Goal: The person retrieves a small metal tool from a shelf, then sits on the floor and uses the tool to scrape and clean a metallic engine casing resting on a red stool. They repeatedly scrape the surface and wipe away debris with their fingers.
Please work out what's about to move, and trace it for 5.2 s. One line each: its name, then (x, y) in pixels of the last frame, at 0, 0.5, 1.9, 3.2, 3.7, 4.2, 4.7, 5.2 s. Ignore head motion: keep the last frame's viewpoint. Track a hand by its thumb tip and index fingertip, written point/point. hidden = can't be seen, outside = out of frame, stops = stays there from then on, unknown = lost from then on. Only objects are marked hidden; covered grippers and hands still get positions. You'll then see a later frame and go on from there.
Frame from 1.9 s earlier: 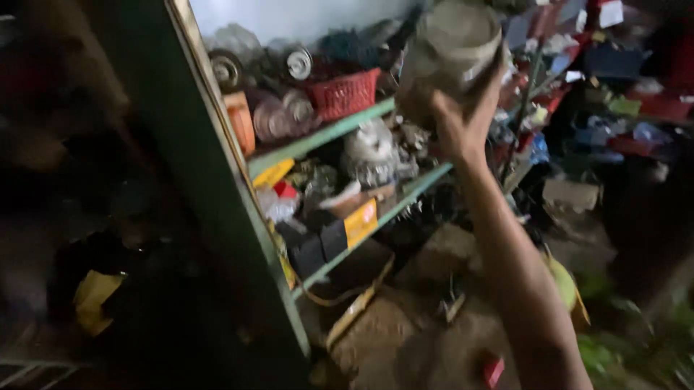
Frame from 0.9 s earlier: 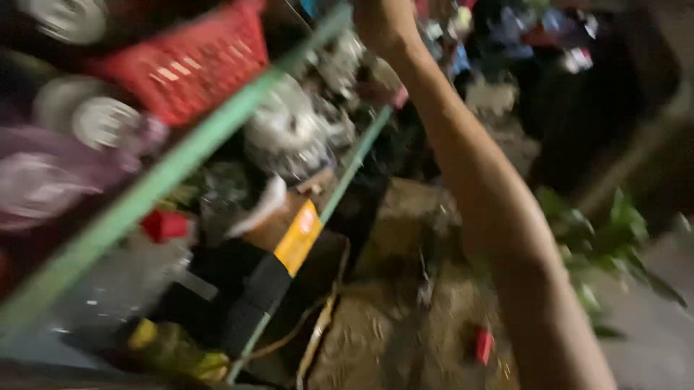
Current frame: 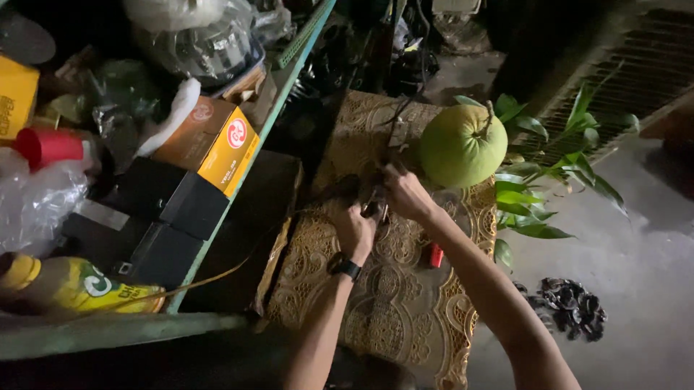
small metal wrench: (376, 206) (416, 200) outside outside outside outside outside outside
long metal stud bolt: hidden (364, 230) outside outside outside outside outside outside
left hand: (371, 210)/(360, 205) (361, 221)/(362, 222) (683, 364)/outside outside outside outside outside outside
right hand: (380, 191)/(380, 182) (395, 144)/(401, 135) outside outside outside outside outside outside

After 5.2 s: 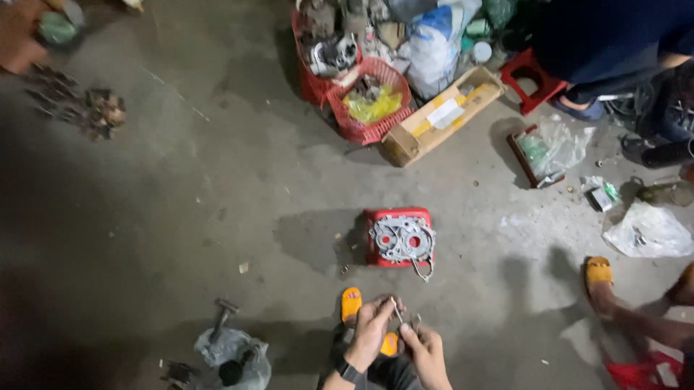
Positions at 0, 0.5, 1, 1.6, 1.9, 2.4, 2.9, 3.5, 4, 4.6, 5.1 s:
small metal wrench: (414, 325) (402, 286) (392, 242) (387, 220) (381, 220) hidden hidden hidden hidden hidden hidden
long metal stud bolt: (397, 312) (386, 275) (376, 239) (377, 214) (374, 217) (375, 218) (372, 216) (369, 217) stops
silver engine casing: (402, 239) (402, 239) (402, 239) (367, 184) (367, 193) (363, 196) stops
left hand: (390, 305)/(397, 305) (379, 268)/(383, 267) (367, 237)/(368, 233) (356, 210)/(360, 205) (365, 213)/(368, 210) (371, 218)/(374, 214) (368, 218)/(372, 213) stops
right hand: (405, 329)/(403, 341) (392, 286)/(389, 295) (385, 244)/(385, 241) (385, 222)/(386, 215) (380, 222)/(380, 215) (376, 221)/(377, 214) stops

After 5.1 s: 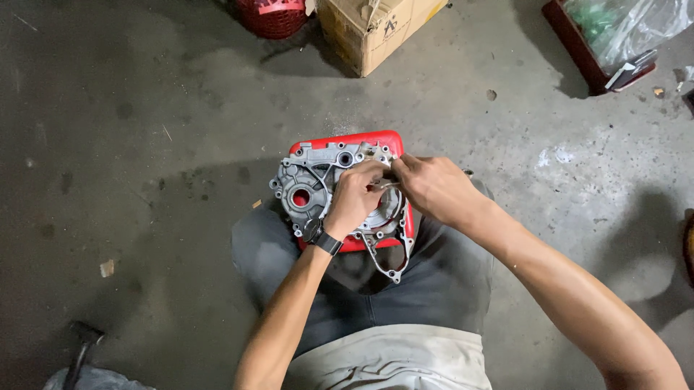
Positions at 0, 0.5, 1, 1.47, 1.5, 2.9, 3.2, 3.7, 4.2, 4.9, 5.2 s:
small metal wrench: hidden (472, 166) (475, 161) (477, 164) (478, 165) (482, 168) (483, 164) (484, 157) (486, 149) (488, 163) (485, 162)
long metal stud bolt: (386, 183) (386, 176) (389, 165) (389, 166) (390, 166) hidden hidden hidden (404, 177) stops
silver engine casing: (343, 196) (344, 193) (349, 191) (353, 189) (354, 190) (390, 229) (387, 230) (392, 230) (394, 229) (398, 216) (394, 216)
left hand: (391, 185)/(390, 172) (387, 180)/(387, 169) (333, 146)/(314, 125) (313, 148)/(304, 141) (313, 150)/(304, 144) (359, 228)/(342, 200) (355, 230)/(338, 201) (358, 229)/(343, 203) (353, 219)/(336, 197) (404, 164)/(390, 157) (389, 164)/(382, 157)
right hand: (402, 186)/(404, 173) (392, 182)/(404, 168) (414, 179)/(413, 167) (413, 179)/(411, 165) (412, 179)/(412, 166) (412, 179)/(416, 165) (411, 181)/(409, 170) (406, 184)/(412, 164) (481, 160)/(478, 151) (470, 172)/(482, 158) (466, 171)/(478, 159)

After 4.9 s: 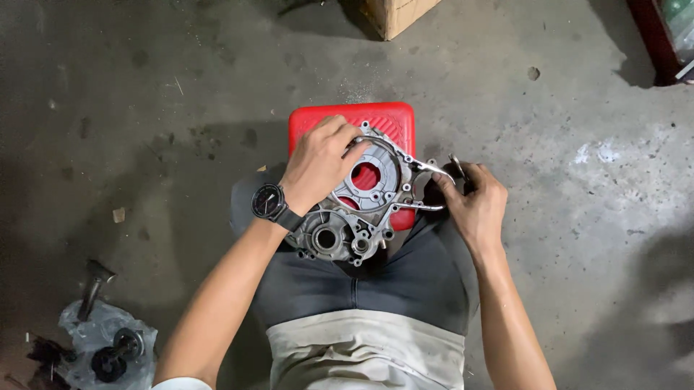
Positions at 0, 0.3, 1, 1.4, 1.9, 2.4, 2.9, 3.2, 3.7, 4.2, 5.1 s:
small metal wrench: (459, 171) (456, 169) (449, 170) (442, 172) (424, 149) (398, 137) (398, 136) (398, 138) (407, 140) (406, 195) (404, 163)
left hand: (367, 146)/(356, 136) (355, 144)/(351, 135) (356, 142)/(349, 139) (347, 145)/(352, 136) (363, 143)/(352, 137) (370, 139)/(353, 135) (353, 146)/(359, 133) (366, 142)/(351, 139) (372, 145)/(369, 136) (331, 187)/(313, 141) (331, 191)/(317, 157)
right hand: (438, 175)/(455, 165) (434, 173)/(451, 164) (432, 174)/(447, 164) (432, 172)/(443, 168) (410, 153)/(424, 142) (391, 147)/(406, 138) (389, 146)/(404, 139) (390, 148)/(406, 141) (398, 150)/(414, 143) (423, 211)/(424, 200) (420, 165)/(421, 159)

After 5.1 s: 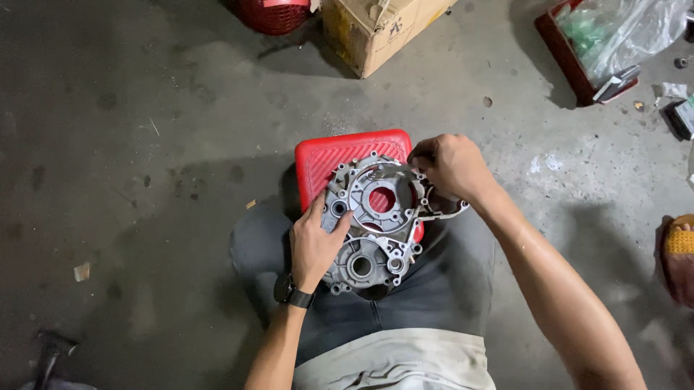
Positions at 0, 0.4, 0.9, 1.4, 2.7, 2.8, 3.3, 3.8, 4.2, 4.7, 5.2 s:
small metal wrench: (403, 166) (398, 168) (361, 209) (403, 177) (402, 176) (400, 175) (355, 204) (362, 228) (484, 197) (460, 191) (421, 157)
silver engine casing: (371, 225) (370, 228) (375, 226) (375, 225) (377, 227) (378, 227) (377, 221) (377, 216) (390, 204) (391, 195) (372, 200)
left hand: (350, 213)/(325, 187) (350, 216)/(326, 189) (354, 214)/(329, 188) (354, 214)/(330, 188) (356, 217)/(333, 192) (356, 217)/(333, 191) (349, 221)/(329, 186) (353, 214)/(327, 188) (365, 222)/(331, 200) (367, 213)/(332, 190) (349, 197)/(323, 173)
right hand: (419, 163)/(416, 157) (417, 159)/(409, 159) (361, 223)/(363, 222) (422, 181)/(421, 173) (422, 177)/(417, 171) (421, 174)/(414, 168) (356, 214)/(357, 213) (372, 220)/(374, 230) (487, 212)/(485, 204) (474, 186)/(475, 180) (452, 163)/(447, 154)

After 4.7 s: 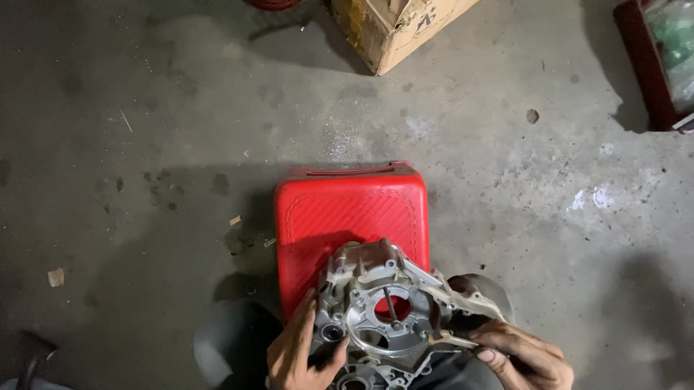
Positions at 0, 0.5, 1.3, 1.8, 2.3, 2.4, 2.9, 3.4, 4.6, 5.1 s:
small metal wrench: (461, 341) (425, 303) (346, 300) (395, 309) (369, 305) (339, 303) (407, 370) (393, 301) (339, 321) (390, 290)
silver engine casing: (377, 325) (354, 321) (348, 327) (341, 334) (337, 336) (339, 333) (338, 334) (335, 325) stops
left hand: (343, 333)/(309, 299) (329, 306)/(306, 271) (314, 316)/(304, 268) (319, 314)/(305, 271) (318, 314)/(303, 271) (314, 316)/(305, 269) (316, 313)/(301, 271) (314, 307)/(301, 266) (313, 315)/(298, 266) (315, 309)/(298, 265)
right hand: (480, 345)/(483, 336) (459, 330)/(458, 314) (340, 313)/(350, 300) (417, 327)/(422, 316) (369, 316)/(371, 307) (339, 312)/(351, 298) outside/(417, 353) (414, 324)/(422, 308) (331, 339)/(326, 347) (415, 307)/(422, 296)

